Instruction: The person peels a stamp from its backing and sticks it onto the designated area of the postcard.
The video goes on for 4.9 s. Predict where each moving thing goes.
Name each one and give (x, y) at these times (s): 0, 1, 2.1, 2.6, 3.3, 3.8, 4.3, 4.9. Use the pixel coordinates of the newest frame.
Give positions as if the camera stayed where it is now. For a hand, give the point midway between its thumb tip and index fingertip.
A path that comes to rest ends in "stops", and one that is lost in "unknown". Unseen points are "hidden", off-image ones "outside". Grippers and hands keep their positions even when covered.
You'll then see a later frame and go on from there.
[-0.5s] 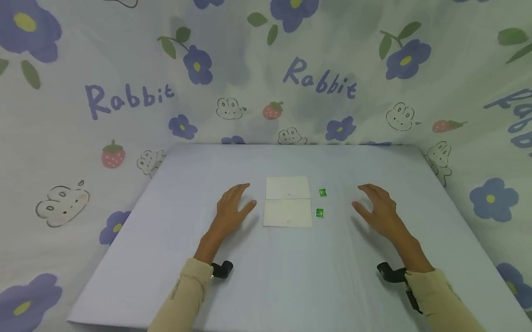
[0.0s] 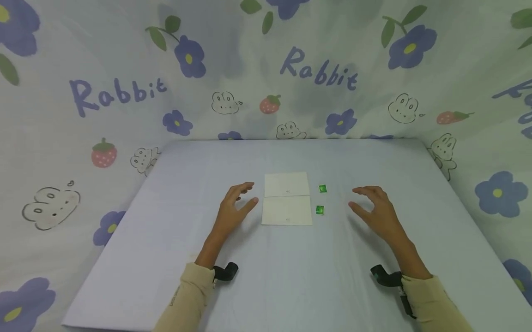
left hand: (247, 192) (266, 195) (284, 199) (292, 201) (304, 203) (309, 204) (313, 204) (314, 205)
right hand: (345, 199) (329, 203) (323, 208) stops

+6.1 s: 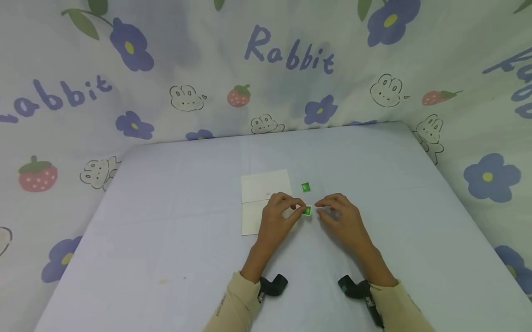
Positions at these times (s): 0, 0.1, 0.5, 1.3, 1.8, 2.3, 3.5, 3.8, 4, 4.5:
green postage stamp: (307, 211) (306, 212) (303, 212) (299, 214) (298, 214) (300, 215) (299, 217) (299, 216) (298, 217) (293, 214)
left hand: (296, 209) (296, 210) (292, 212) (290, 215) (289, 211) (289, 213) (289, 215) (288, 215) (287, 215) (282, 213)
right hand: (309, 211) (309, 210) (306, 210) (301, 215) (297, 218) (296, 220) (299, 217) stops

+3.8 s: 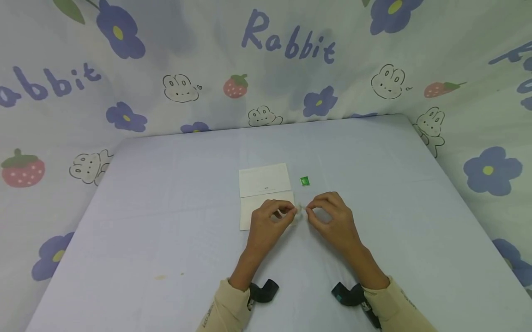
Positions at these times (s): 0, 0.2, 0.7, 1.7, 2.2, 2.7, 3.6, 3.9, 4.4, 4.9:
green postage stamp: (298, 212) (297, 212) (292, 210) (291, 205) (295, 206) (299, 211) (301, 208) (300, 206) (300, 204) (299, 200)
left hand: (287, 211) (286, 211) (281, 209) (279, 207) (283, 208) (288, 212) (282, 206) (266, 198) (240, 189) (232, 188)

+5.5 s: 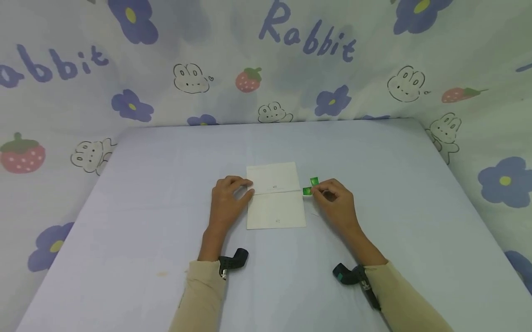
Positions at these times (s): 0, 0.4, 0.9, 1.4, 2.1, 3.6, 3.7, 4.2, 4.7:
green postage stamp: (308, 192) (307, 189) (304, 182) (303, 179) (299, 171) (290, 165) stops
right hand: (304, 192) (304, 189) (302, 182) (301, 179) (296, 171) (288, 163) stops

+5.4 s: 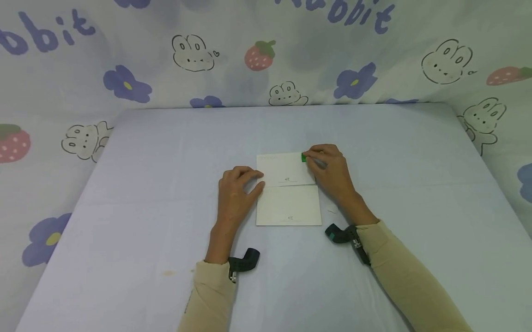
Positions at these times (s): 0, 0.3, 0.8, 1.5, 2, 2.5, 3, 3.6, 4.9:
right hand: (297, 157) (296, 158) (297, 158) (297, 159) (300, 154) (297, 158) (301, 157) (312, 166) (321, 170)

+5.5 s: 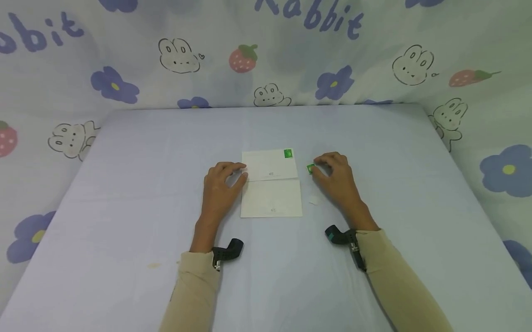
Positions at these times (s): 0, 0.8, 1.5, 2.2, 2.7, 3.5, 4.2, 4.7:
green postage stamp: (311, 169) (313, 168) (316, 175) (316, 188) (311, 196) (303, 209) (300, 213) (298, 211)
left hand: (236, 172) (237, 170) (243, 175) (260, 193) (271, 199) (284, 207) (286, 213) (285, 212)
right hand: (305, 165) (309, 164) (313, 171) (313, 185) (309, 193) (302, 208) stops

